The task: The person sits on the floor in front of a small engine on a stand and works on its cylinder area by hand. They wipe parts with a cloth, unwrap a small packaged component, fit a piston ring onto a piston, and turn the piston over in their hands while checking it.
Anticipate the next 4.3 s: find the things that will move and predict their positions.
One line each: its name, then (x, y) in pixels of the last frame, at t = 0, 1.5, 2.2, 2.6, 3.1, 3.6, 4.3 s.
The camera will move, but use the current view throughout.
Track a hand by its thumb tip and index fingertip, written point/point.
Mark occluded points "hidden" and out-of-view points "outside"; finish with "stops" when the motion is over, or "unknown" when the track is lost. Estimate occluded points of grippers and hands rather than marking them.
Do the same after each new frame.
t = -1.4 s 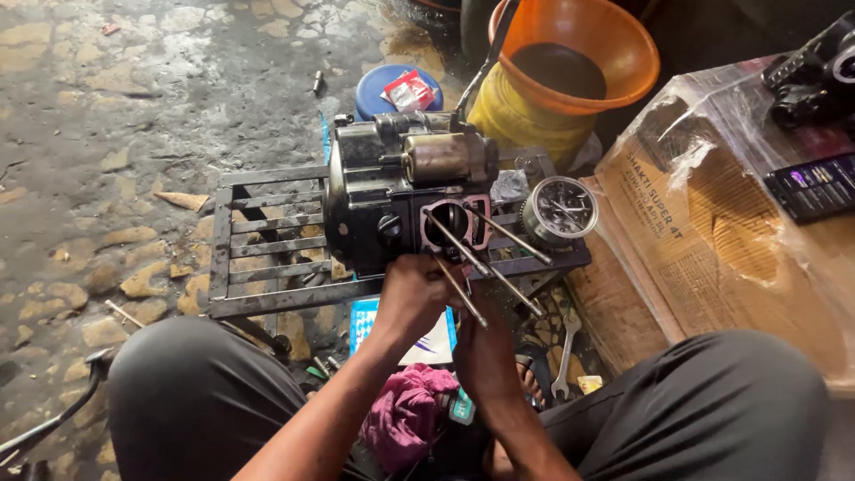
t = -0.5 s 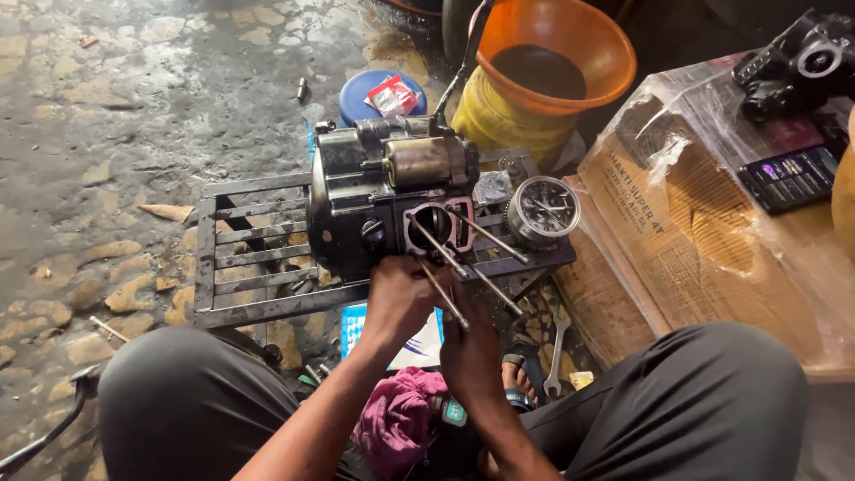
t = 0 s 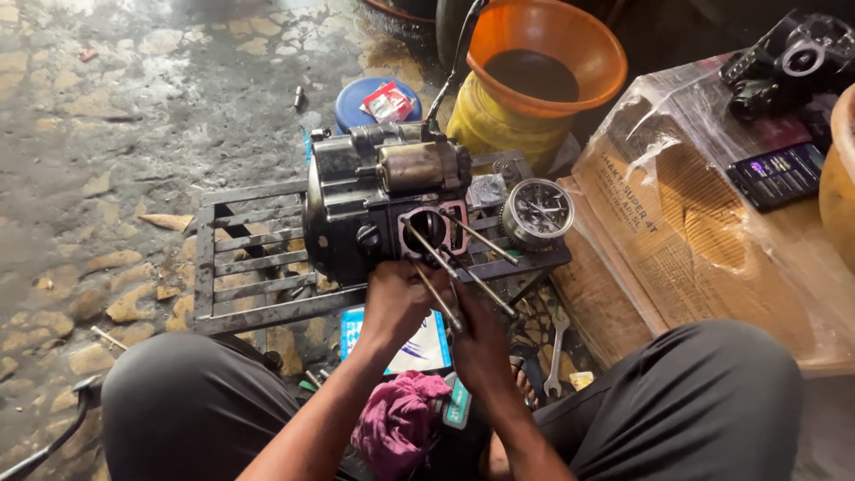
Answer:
pink cloth rag: (398, 420) (430, 369) (425, 318) (480, 289) (457, 271) (452, 329) (414, 447)
left hand: (443, 275)/(442, 284) (414, 276)/(432, 238) (415, 287)/(433, 247) (437, 286)/(449, 261) (429, 306)/(434, 258) (408, 311)/(400, 307) outside
right hand: (455, 315)/(455, 278) (443, 327)/(446, 307) (426, 303)/(432, 276) (454, 220)/(448, 199) (470, 258)/(464, 238) (457, 339)/(460, 313) (441, 351)/(469, 337)

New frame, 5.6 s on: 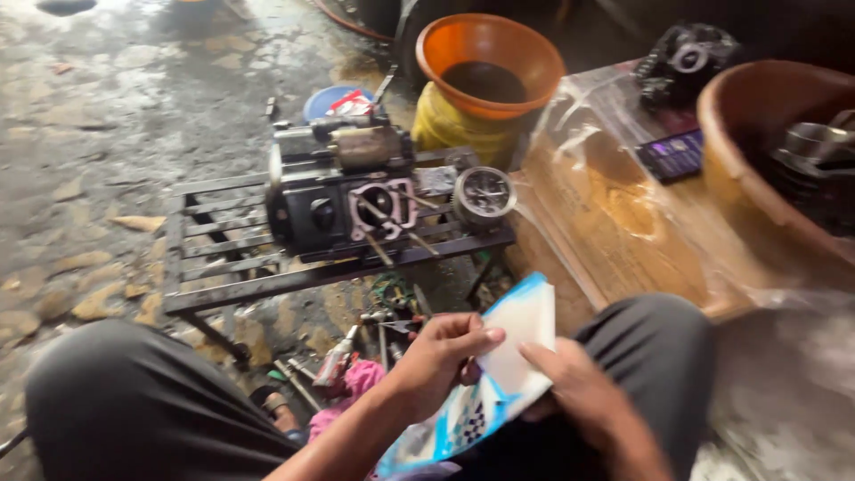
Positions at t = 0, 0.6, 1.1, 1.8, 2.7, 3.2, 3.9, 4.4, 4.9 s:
blue and white gasket packet: (492, 374) (622, 108) (615, 74) (556, 107) (614, 222) (564, 317) (404, 342) (383, 315) (383, 315)
dark grey cylinder gasket: hidden hidden hidden hidden hidden (564, 283) (372, 360) (405, 355) (454, 332)
small tan gasket: hidden hidden hidden hidden hidden (528, 297) (355, 371) (396, 364) (403, 354)
left hand: (497, 331)/(475, 350) (661, 138)/(638, 144) (604, 12)/(557, 57) (524, 134)/(525, 120) (601, 180)/(604, 176) (537, 228)/(530, 227) (351, 344)/(352, 336) (385, 351)/(389, 341) (396, 337)/(401, 336)
right hand: (522, 342)/(507, 366) (585, 235)/(599, 214) (542, 153)/(562, 121) (528, 178)/(537, 129) (566, 248)/(580, 199) (611, 317)/(600, 301) (459, 346)/(466, 346) (457, 335)/(452, 340) (477, 323)/(473, 328)

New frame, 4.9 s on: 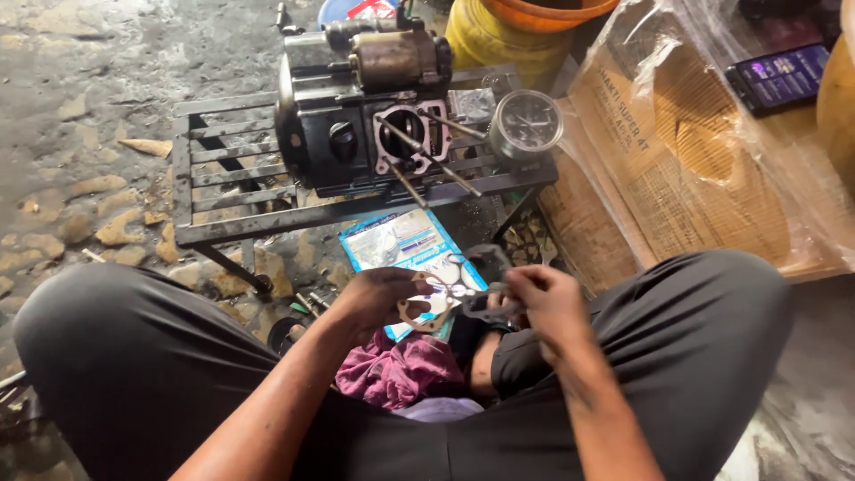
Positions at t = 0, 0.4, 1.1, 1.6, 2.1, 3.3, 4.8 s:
blue and white gasket packet: (407, 261) (407, 261) (407, 261) (402, 257) (418, 253) (411, 289) (411, 289)
dark grey cylinder gasket: (486, 283) (574, 458) (574, 456) (574, 456) (574, 456) (493, 285) (454, 174)
small tan gasket: (427, 303) (439, 322) (483, 346) (504, 295) (498, 278) hidden hidden
left hand: (420, 286)/(425, 284) (430, 300)/(439, 305) (473, 315)/(481, 320) (420, 318)/(416, 310) (430, 277)/(426, 270) (478, 265)/(499, 289) (409, 197)/(407, 199)
right hand: (511, 274)/(505, 279) (597, 432)/(603, 412) (505, 329)/(514, 340) (536, 287)/(538, 304) (526, 267)/(525, 279) (535, 292)/(523, 276) (504, 165)/(501, 177)

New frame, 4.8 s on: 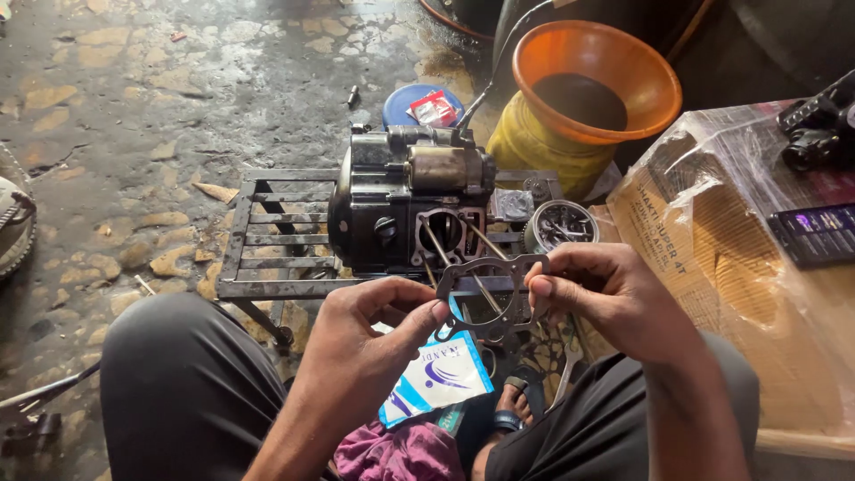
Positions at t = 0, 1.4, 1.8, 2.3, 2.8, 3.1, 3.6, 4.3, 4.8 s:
dark grey cylinder gasket: (489, 297) (451, 253) (449, 249) (455, 244) (454, 230) (454, 228) (449, 227) (445, 235) (444, 235)
left hand: (442, 308)/(440, 305) (409, 258)/(426, 235) (413, 249)/(406, 249) (427, 241)/(434, 219) (434, 227)/(436, 211) (440, 224)/(442, 212) (440, 222)/(444, 212) (416, 244)/(413, 221) (422, 242)/(417, 212)
right hand: (539, 285)/(534, 294) (484, 250)/(478, 252) (468, 236)/(482, 241) (462, 267)/(470, 246) (459, 250)/(469, 233) (478, 236)/(479, 219) (466, 230)/(468, 210) (467, 264)/(463, 246) (470, 263)/(467, 246)

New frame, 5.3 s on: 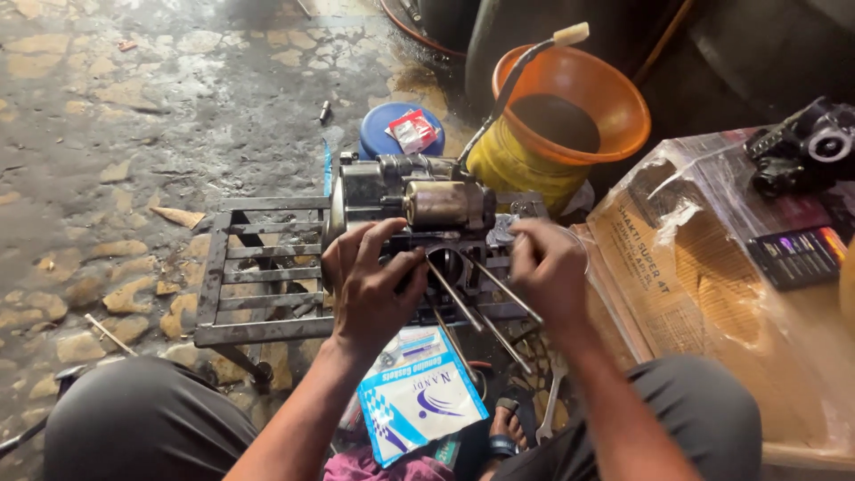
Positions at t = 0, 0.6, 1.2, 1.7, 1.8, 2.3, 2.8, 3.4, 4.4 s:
dark grey cylinder gasket: (452, 267) (448, 265) (456, 290) stops
small clear bag of seals: (502, 230) (507, 220) outside (478, 434) (475, 433) (477, 435) (477, 452) (473, 445) (477, 439)
left hand: (426, 266)/(421, 252) (429, 268)/(426, 243) outside/(515, 467) (478, 463)/(479, 461) (481, 462)/(482, 461) (485, 478)/(480, 471) (485, 477)/(474, 472) (474, 458)/(471, 461) (471, 456)/(459, 459)
right hand: (525, 236)/(517, 223) (498, 204)/(504, 205) outside (498, 455)/(496, 445) (498, 453)/(483, 442) (492, 447)/(480, 448) (487, 450)/(478, 449) (490, 445)/(476, 448) (483, 452)/(476, 464)

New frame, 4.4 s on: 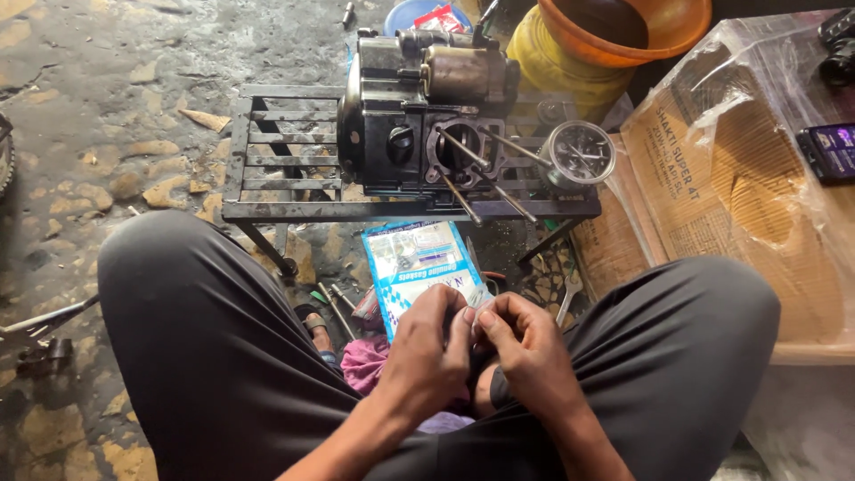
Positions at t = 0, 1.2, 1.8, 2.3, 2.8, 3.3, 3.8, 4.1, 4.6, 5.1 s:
small clear bag of seals: (478, 307) (481, 327) (472, 314) (478, 297) (488, 294) (495, 299) (494, 301) (493, 305) (492, 314) (494, 316)
left hand: (471, 312)/(460, 317) (485, 345)/(467, 338) (461, 318)/(451, 323) (458, 301)/(455, 297) (465, 305)/(476, 297) (469, 312)/(467, 303) (465, 304)/(471, 294) (466, 305)/(470, 301) (470, 308)/(475, 301) (470, 309)/(465, 310)
right hand: (483, 314)/(476, 326) (487, 330)/(491, 344) (488, 319)/(491, 313) (489, 315)/(482, 296) (511, 310)/(506, 307) (508, 310)/(499, 301) (503, 310)/(490, 302) (497, 316)/(483, 305) (494, 317)/(485, 306) (502, 315)/(492, 299)

